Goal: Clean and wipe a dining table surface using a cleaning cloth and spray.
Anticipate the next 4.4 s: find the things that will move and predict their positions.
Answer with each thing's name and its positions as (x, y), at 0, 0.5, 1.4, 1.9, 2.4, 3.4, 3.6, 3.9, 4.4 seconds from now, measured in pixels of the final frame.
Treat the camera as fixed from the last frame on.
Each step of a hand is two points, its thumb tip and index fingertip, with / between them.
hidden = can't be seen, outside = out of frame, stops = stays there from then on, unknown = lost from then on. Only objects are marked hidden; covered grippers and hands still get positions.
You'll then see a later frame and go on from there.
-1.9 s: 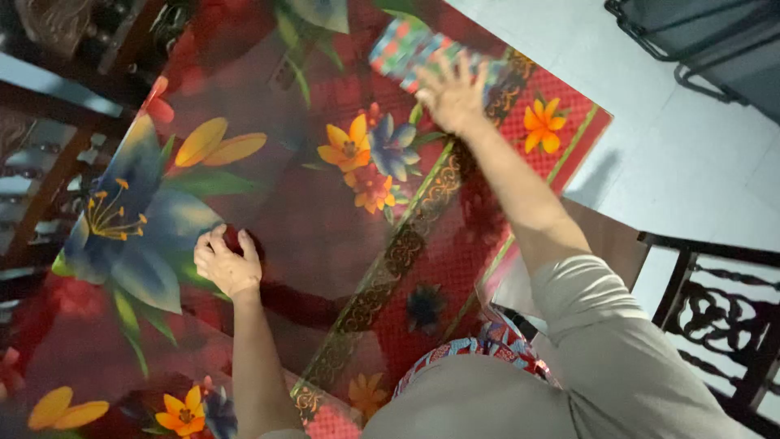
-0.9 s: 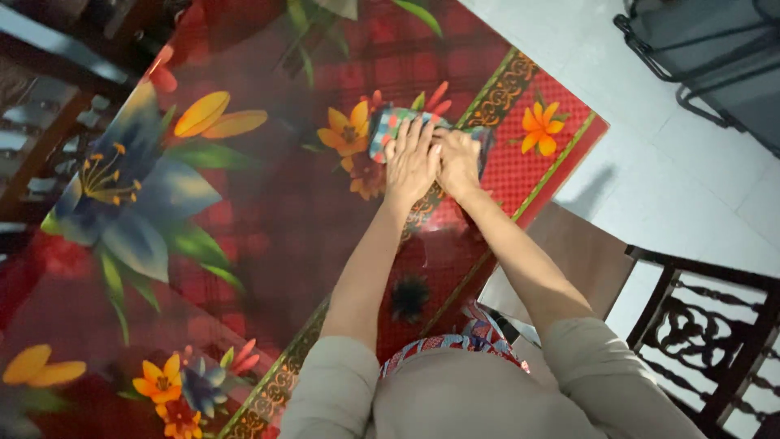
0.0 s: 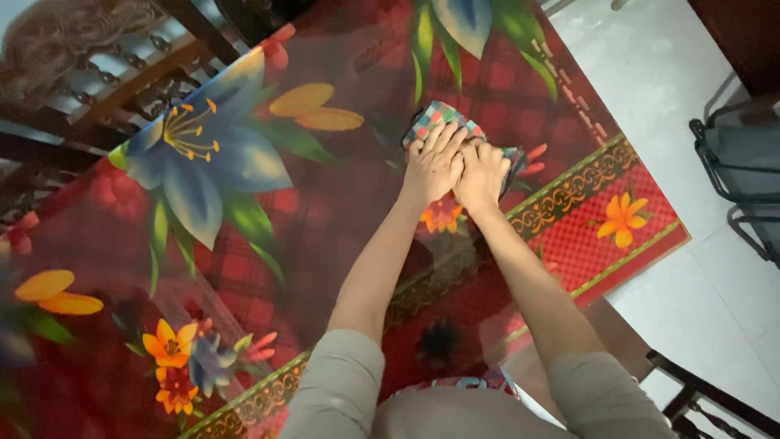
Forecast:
multicolored checkered cleaning cloth: (461, 146) (435, 174) (385, 39) (385, 54) (390, 143) (350, 11) (348, 41) (357, 107) (343, 89)
left hand: (461, 156)/(466, 131) (430, 183)/(426, 157) (389, 56)/(380, 30) (379, 73)/(370, 46) (379, 166)/(371, 138) (337, 41)/(333, 7) (339, 65)/(330, 33) (349, 130)/(339, 101) (338, 118)/(325, 84)
right hand: (457, 156)/(462, 154) (430, 183)/(437, 176) (385, 50)/(384, 29) (379, 62)/(375, 37) (382, 156)/(376, 129) (344, 24)/outside (343, 50)/(335, 26) (352, 120)/(342, 93) (340, 103)/(324, 73)

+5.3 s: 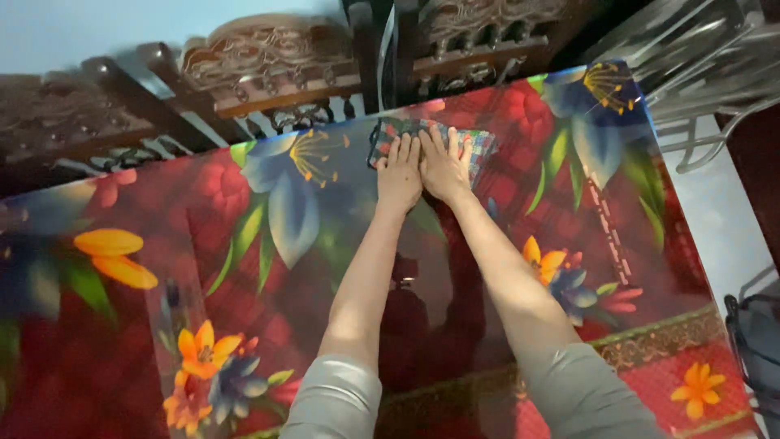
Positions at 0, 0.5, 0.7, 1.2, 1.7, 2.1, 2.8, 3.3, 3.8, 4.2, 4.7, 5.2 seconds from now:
multicolored checkered cleaning cloth: (431, 146) (426, 237) (424, 229) (414, 146) (407, 128) (405, 212) (396, 197) (384, 137) (392, 187) (416, 286) (451, 239) (459, 180)
left hand: (423, 162)/(417, 139) (414, 259)/(410, 231) (416, 251)/(410, 223) (409, 161)/(401, 138) (399, 139)/(393, 118) (396, 231)/(390, 207) (390, 218)/(383, 195) (377, 150)/(368, 129) (386, 200)/(376, 178) (410, 305)/(400, 278) (447, 256)/(439, 229) (455, 188)/(447, 164)
right hand: (424, 157)/(421, 133) (419, 256)/(414, 225) (418, 246)/(412, 213) (413, 160)/(404, 131) (400, 139)/(396, 111) (399, 225)/(394, 199) (394, 213)/(384, 185) (377, 148)/(370, 121) (386, 197)/(380, 171) (411, 302)/(404, 271) (450, 254)/(447, 222) (457, 191)/(454, 161)

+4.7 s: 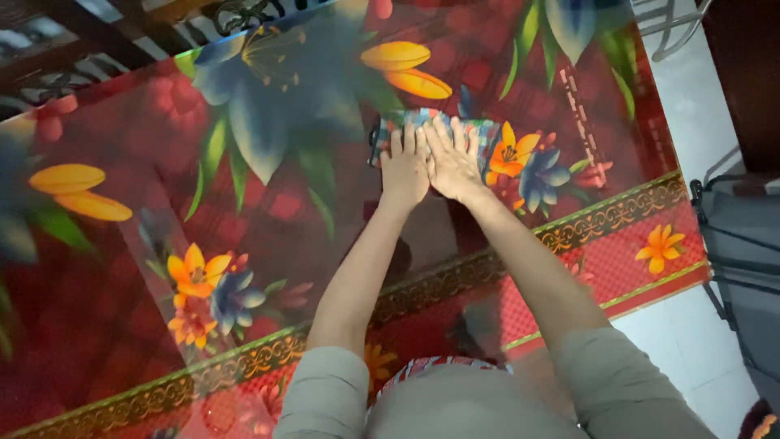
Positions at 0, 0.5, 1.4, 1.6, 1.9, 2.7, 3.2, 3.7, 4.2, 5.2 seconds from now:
multicolored checkered cleaning cloth: (433, 141) (436, 81) (453, 196) (459, 169) (470, 125) (474, 142) (479, 193) (505, 109) (500, 68) (496, 192)
left hand: (430, 159)/(419, 133) (433, 92)/(423, 65) (446, 211)/(439, 187) (455, 183)/(446, 159) (462, 138)/(456, 111) (463, 151)/(460, 128) (471, 205)/(467, 179) (496, 120)/(491, 91) (488, 79)/(490, 49) (487, 201)/(483, 176)
right hand: (432, 157)/(427, 125) (436, 91)/(430, 59) (448, 211)/(447, 178) (454, 183)/(454, 149) (462, 134)/(465, 101) (464, 149)/(468, 119) (472, 202)/(474, 169) (495, 121)/(502, 86) (495, 73)/(498, 43) (486, 201)/(493, 168)

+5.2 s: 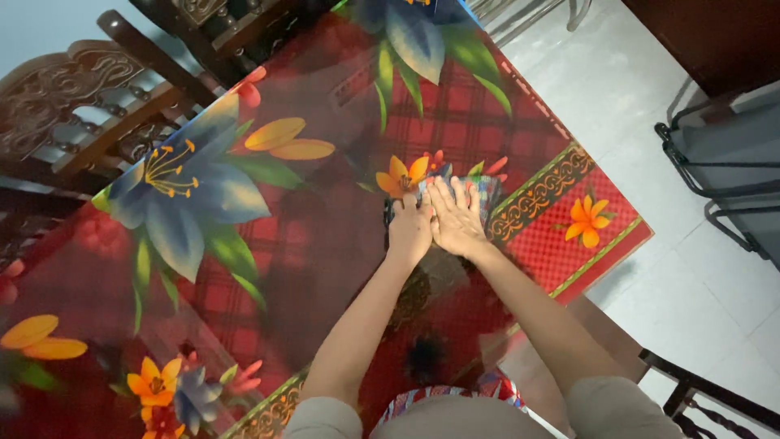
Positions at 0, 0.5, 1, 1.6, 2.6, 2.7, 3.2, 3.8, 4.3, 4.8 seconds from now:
multicolored checkered cleaning cloth: (441, 209) (430, 103) (418, 117) (453, 233) (429, 98) (431, 99) (494, 154) (570, 228) (492, 214) (468, 164)
left hand: (435, 220)/(424, 197) (423, 113)/(413, 88) (410, 132)/(400, 107) (445, 243)/(441, 219) (414, 101)/(417, 82) (413, 108)/(414, 84) (482, 169)/(477, 144) (559, 240)/(564, 218) (477, 225)/(482, 207) (456, 170)/(460, 157)
right hand: (434, 220)/(431, 186) (422, 111)/(419, 78) (410, 129)/(407, 98) (448, 245)/(448, 212) (427, 104)/(426, 75) (427, 105)/(424, 77) (484, 166)/(487, 136) (555, 242)/(572, 215) (483, 226)/(492, 214) (466, 171)/(467, 154)

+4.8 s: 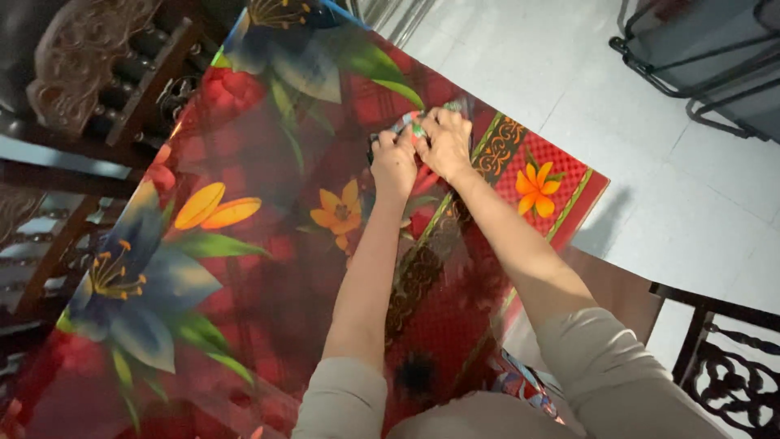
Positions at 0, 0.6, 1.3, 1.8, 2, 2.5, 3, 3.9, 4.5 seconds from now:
multicolored checkered cleaning cloth: (419, 133) (436, 243) (419, 171) (404, 180) (404, 236) (418, 295) (337, 157) (424, 290) (446, 244)
left hand: (408, 144)/(409, 128) (430, 258)/(426, 237) (415, 185)/(411, 171) (396, 195)/(390, 182) (399, 253)/(392, 232) (415, 314)/(407, 300) (338, 177)/(327, 163) (421, 310)/(415, 298) (441, 258)/(440, 247)
right hand: (420, 141)/(415, 123) (439, 252)/(433, 235) (420, 182)/(425, 171) (403, 187)/(405, 179) (405, 243)/(406, 225) (417, 284)/(420, 278) (327, 138)/(337, 140) (420, 279)/(425, 278) (446, 235)/(451, 236)

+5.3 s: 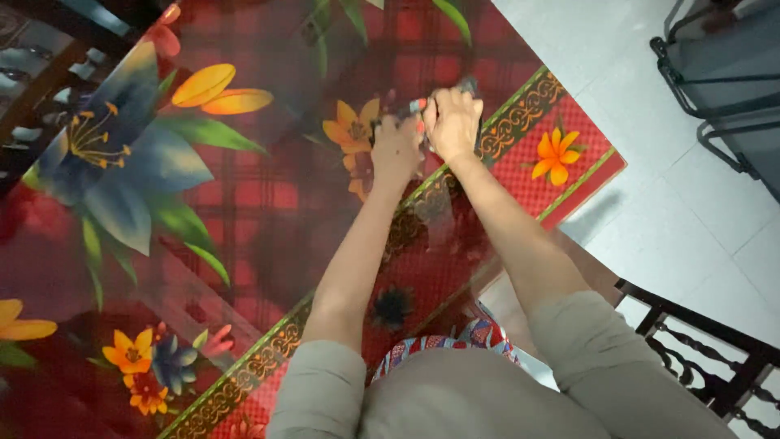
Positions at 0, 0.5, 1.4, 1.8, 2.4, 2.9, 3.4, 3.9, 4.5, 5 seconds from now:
multicolored checkered cleaning cloth: (427, 113) (443, 229) (486, 112) (491, 103) (471, 209) (501, 184) (592, 148) (543, 204) (429, 306) (381, 362)
left hand: (416, 135)/(410, 126) (443, 249)/(439, 236) (478, 120)/(477, 114) (478, 124)/(483, 106) (462, 229)/(465, 212) (490, 198)/(493, 187) (585, 164)/(588, 152) (530, 229)/(534, 208) (424, 335)/(416, 321) (390, 388)/(373, 375)
right hand: (429, 99)/(434, 102) (451, 223)/(453, 222) (496, 97)/(498, 99) (502, 89)/(507, 90) (477, 202)/(480, 202) (512, 175)/(514, 178) (610, 139)/(612, 139) (553, 197)/(556, 198) (422, 302)/(420, 286) (392, 377)/(371, 375)

